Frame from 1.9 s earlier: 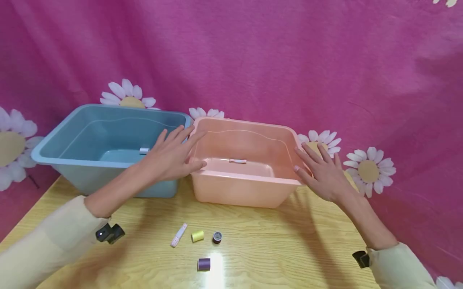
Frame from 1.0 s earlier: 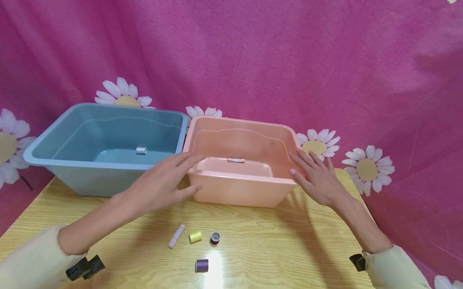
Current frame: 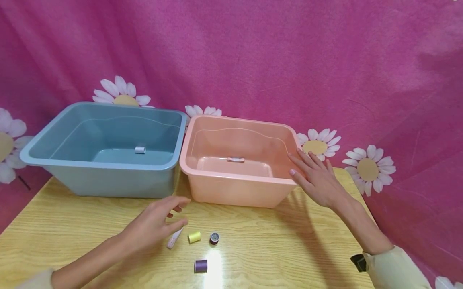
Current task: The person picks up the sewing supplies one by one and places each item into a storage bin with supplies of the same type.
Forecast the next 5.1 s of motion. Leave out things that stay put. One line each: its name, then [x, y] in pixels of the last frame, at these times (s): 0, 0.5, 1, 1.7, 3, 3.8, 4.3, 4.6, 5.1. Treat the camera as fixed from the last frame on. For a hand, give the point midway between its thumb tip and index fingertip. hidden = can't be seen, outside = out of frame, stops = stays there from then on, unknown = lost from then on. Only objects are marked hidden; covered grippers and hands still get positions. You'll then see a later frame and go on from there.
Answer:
small white and pink tube: [175, 237] [175, 237] [176, 234] [177, 233] [175, 224] [179, 213] [178, 200] [175, 194] [177, 185]
left hand: [194, 208] [193, 217] [189, 226] [185, 232] [184, 221] [187, 211] [184, 200] [181, 192] [183, 185]

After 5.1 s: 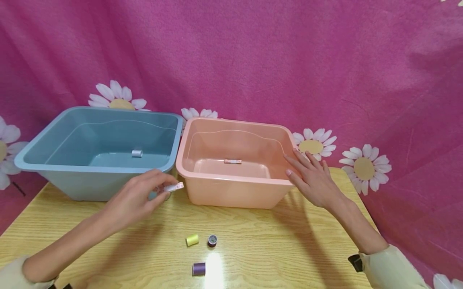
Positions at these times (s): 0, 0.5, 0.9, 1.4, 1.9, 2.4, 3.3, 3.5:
small white and pink tube: [173, 187] [179, 177] [189, 166] [199, 158] [210, 153] [218, 151] [237, 145] [241, 145]
left hand: [180, 188] [185, 178] [194, 169] [204, 160] [215, 155] [222, 153] [237, 148] [242, 147]

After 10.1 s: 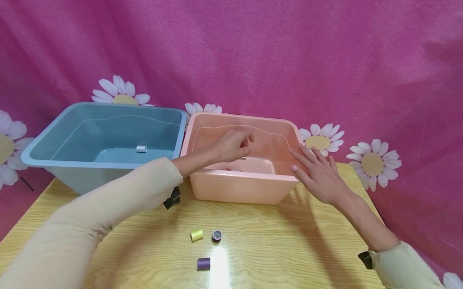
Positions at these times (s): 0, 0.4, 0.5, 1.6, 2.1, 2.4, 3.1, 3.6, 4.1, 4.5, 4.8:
left hand: [252, 145] [252, 154] [251, 154] [242, 180] [236, 193] [226, 203] [211, 226] [207, 233] [203, 238] stops

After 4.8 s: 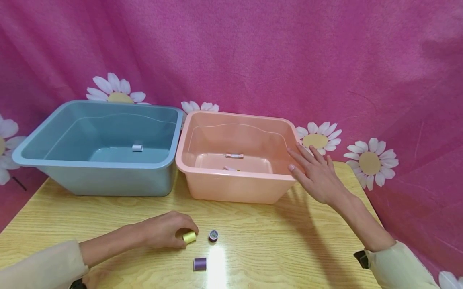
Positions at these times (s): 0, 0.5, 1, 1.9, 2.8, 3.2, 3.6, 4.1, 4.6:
yellow thread spool: [190, 238] [188, 231] [185, 225] [182, 220] [172, 196] [162, 176] [151, 155] [139, 140] [138, 133]
left hand: [197, 235] [197, 231] [194, 225] [190, 222] [180, 196] [171, 177] [161, 157] [150, 142] [149, 135]

